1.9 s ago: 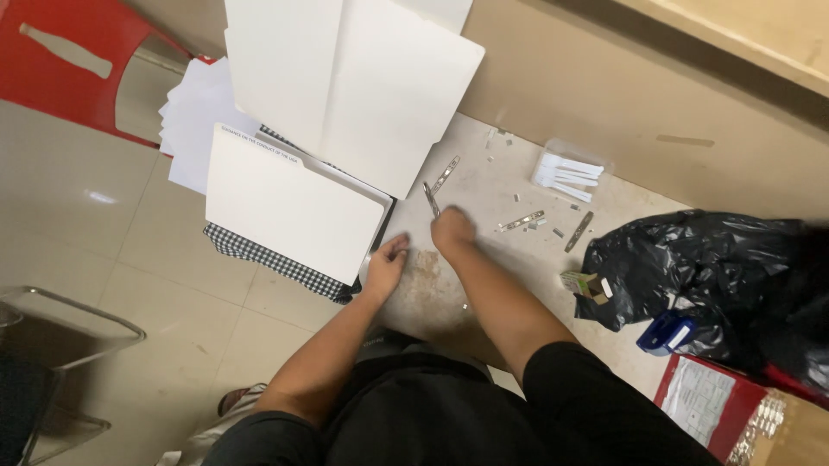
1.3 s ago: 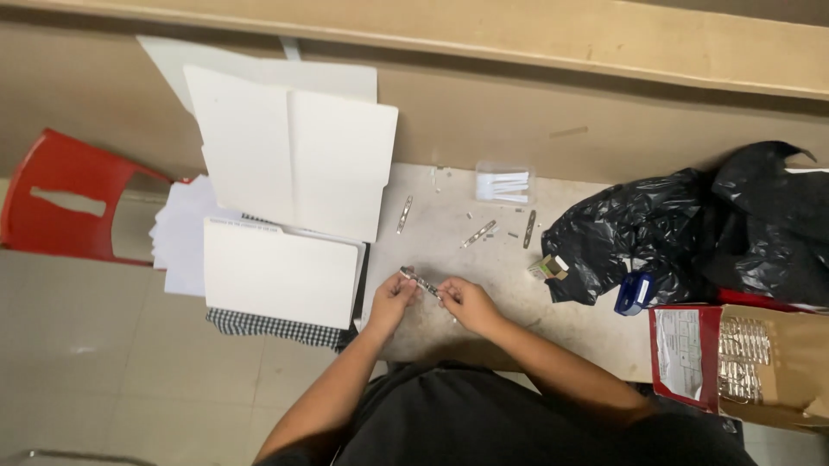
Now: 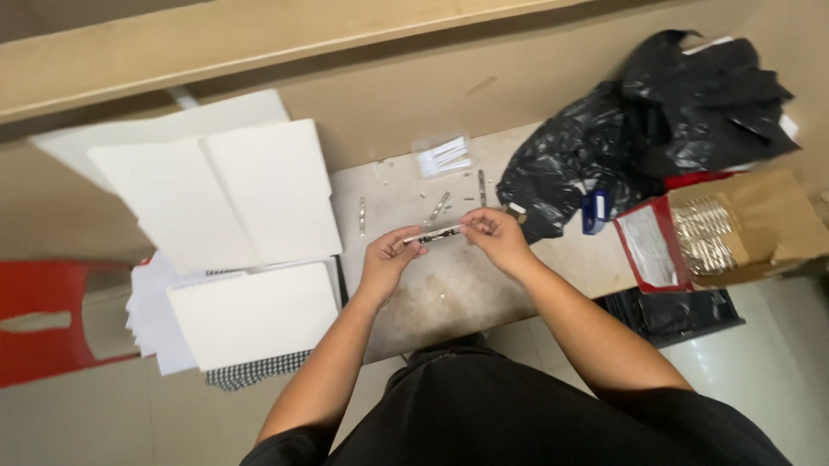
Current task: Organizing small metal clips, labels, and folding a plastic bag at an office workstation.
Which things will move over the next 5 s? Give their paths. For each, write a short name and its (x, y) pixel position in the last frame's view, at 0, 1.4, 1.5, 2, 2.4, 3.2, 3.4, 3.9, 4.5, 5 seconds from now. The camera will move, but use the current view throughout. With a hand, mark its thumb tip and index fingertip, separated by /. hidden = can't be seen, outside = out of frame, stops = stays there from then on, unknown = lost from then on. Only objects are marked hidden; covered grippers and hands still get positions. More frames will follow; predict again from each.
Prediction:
silver metal binder clip mechanism: (438, 234) (780, 216) (787, 211) (778, 201) (736, 192) hidden hidden hidden hidden hidden
left hand: (417, 244)/(420, 230) (746, 231)/(761, 220) (750, 224)/(761, 212) (755, 220)/(765, 208) (723, 202)/(731, 190) (704, 201)/(712, 196) (701, 203)/(709, 199) (706, 198)/(712, 196) (703, 214)/(709, 208) (648, 231)/(651, 221)
right hand: (462, 231)/(461, 224) (819, 213)/(821, 211) (820, 211)/(824, 205) (785, 200)/(784, 199) (737, 199)/(743, 190) (706, 219)/(705, 214) (706, 217)/(708, 210) (725, 199)/(726, 193) (743, 247)/(739, 241) (704, 227)/(701, 218)

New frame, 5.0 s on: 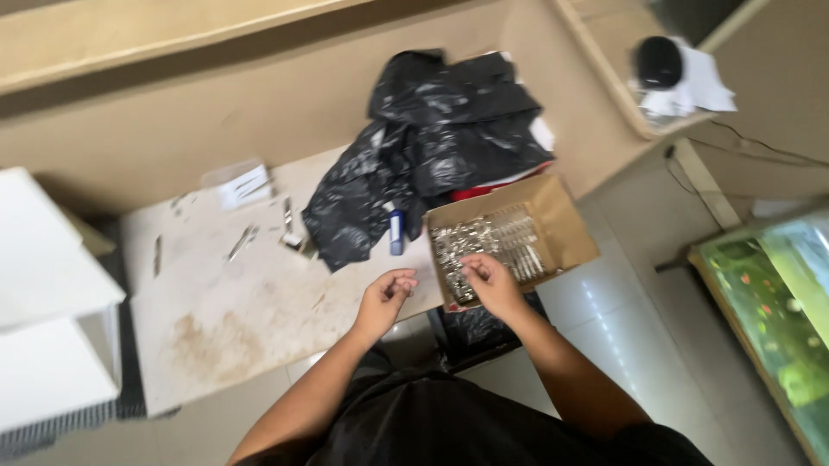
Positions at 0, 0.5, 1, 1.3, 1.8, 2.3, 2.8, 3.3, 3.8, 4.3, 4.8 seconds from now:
flat silver metal fastener strip: (240, 243) (240, 243) (240, 243) (240, 243) (230, 248) (226, 255) (206, 308) (187, 297) stops
small green cardboard staple box: (297, 245) (297, 245) (297, 245) (297, 245) (297, 245) (297, 245) (297, 245) (312, 238) (146, 274) (129, 281) (127, 308)
left hand: (408, 286)/(414, 274) (283, 319)/(287, 304) (151, 350)/(153, 335) (142, 346)/(144, 333) (150, 337)/(156, 325) (145, 336)/(150, 323) (157, 333)/(162, 320) (174, 319)/(181, 307) (104, 295)/(76, 273) (88, 301)/(58, 278) (107, 315)/(77, 298)
right hand: (464, 273)/(460, 264) (342, 297)/(336, 288) (193, 320)/(188, 313) (170, 307)/(166, 302) (200, 269)/(193, 260) (211, 249)/(204, 247) (222, 304)/(217, 293) (284, 243)/(303, 226) (117, 288)/(123, 267) (127, 285)/(130, 274) (216, 262)/(216, 253)

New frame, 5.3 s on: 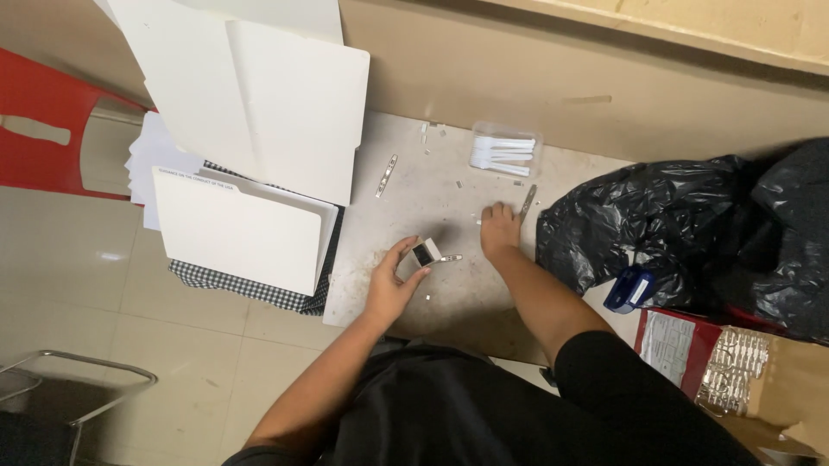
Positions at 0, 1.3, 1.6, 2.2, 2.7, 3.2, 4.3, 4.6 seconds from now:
small green cardboard staple box: (420, 255) (419, 246) (399, 253) (394, 262) (412, 261) (415, 260) (389, 266) (398, 258)
strip of staples: (481, 221) (481, 221) (484, 228) (465, 228) (419, 257) hidden hidden hidden
left hand: (427, 271)/(414, 237) (426, 261)/(413, 228) (408, 267)/(396, 237) (402, 277)/(388, 246) (428, 273)/(417, 239) (425, 271)/(414, 238) (397, 280)/(386, 250) (408, 271)/(397, 239)
right hand: (489, 223)/(489, 211) (443, 253)/(440, 247) (481, 234)/(484, 225) (460, 225)/(467, 223) (425, 260)/(422, 248) (430, 251)/(427, 244) (439, 213)/(435, 211) (418, 237)/(415, 233)

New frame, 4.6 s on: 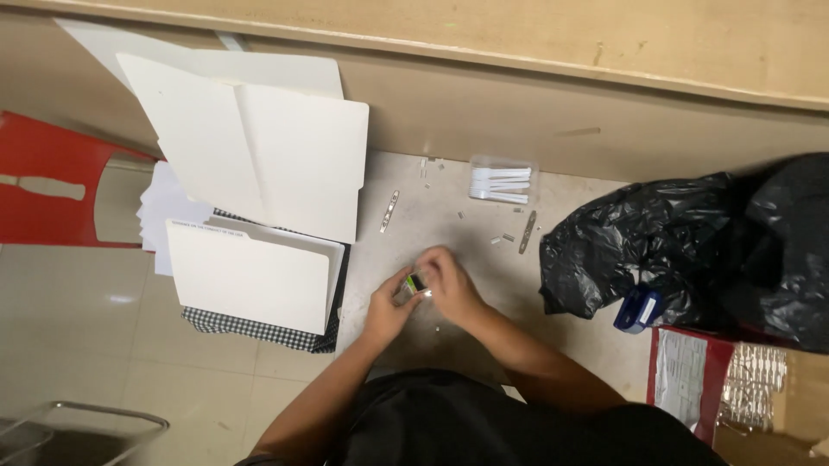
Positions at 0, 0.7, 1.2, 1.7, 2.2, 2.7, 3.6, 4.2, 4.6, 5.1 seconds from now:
small green cardboard staple box: (411, 285) (421, 295) (406, 288) (400, 283) (399, 283) (416, 271) (434, 257) (567, 216) (564, 166) (554, 162)
short strip of staples: (460, 215) (460, 215) (460, 215) (462, 216) (467, 226) (436, 274) hidden hidden hidden hidden
left hand: (422, 298)/(409, 266) (434, 308)/(425, 275) (414, 301)/(402, 271) (409, 297)/(394, 268) (409, 295)/(394, 265) (425, 282)/(414, 249) (439, 269)/(425, 243) (560, 235)/(558, 207) (557, 188)/(553, 162) (538, 186)/(522, 157)
right hand: (430, 265)/(427, 260) (438, 299)/(436, 295) (432, 259)/(430, 253) (460, 222)/(467, 212) (466, 228)/(470, 228) (436, 281)/(439, 275) (440, 266)/(447, 250) (573, 213)/(566, 210) (561, 167)/(566, 159) (550, 174)/(549, 169)

